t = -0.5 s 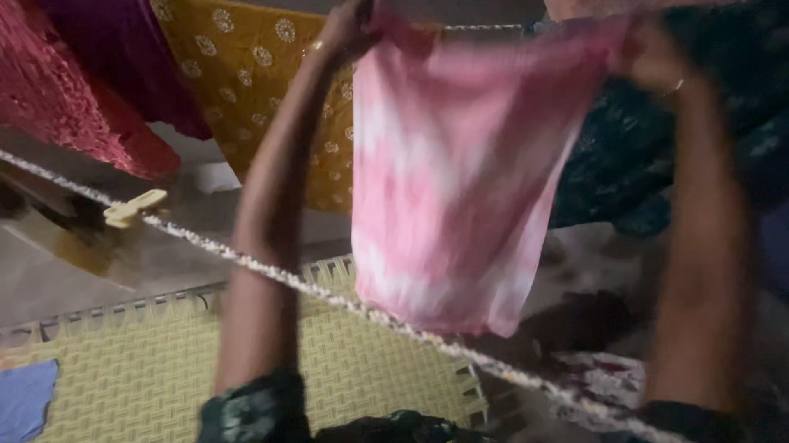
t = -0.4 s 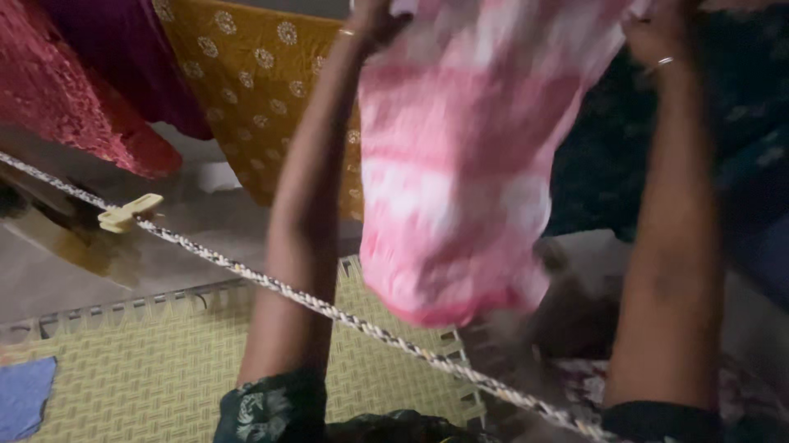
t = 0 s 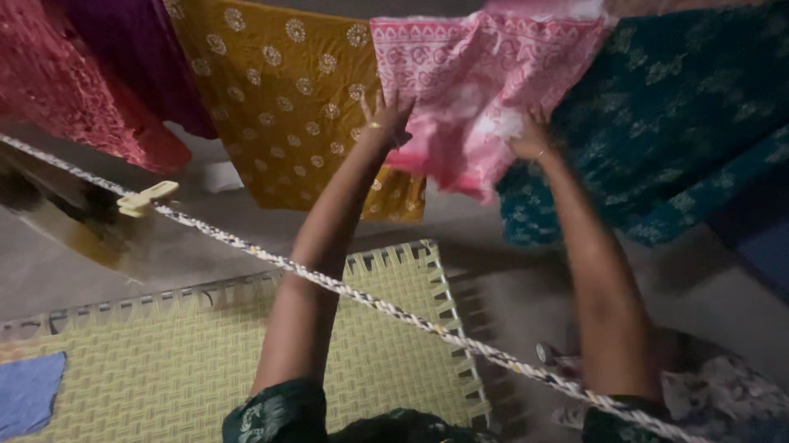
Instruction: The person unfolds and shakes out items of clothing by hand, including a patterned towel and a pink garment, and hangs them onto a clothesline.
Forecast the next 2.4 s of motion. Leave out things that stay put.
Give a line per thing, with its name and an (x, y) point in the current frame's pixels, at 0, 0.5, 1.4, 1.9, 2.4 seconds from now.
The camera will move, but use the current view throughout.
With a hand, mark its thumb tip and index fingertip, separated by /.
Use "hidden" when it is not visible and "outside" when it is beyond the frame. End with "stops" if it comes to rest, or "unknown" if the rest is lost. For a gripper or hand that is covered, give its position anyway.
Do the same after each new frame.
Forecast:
pink and white patterned towel: (475, 98) (474, 112) (470, 107) (470, 115) (470, 115)
left hand: (405, 140)/(413, 95) (405, 95)/(394, 74) (387, 32)/(374, 11) (396, 156)/(390, 134) (278, 339)/(259, 310)
right hand: (507, 136)/(525, 94) (547, 86)/(562, 62) (570, 40)/(587, 33) (434, 165)/(464, 142) (316, 305)/(334, 273)

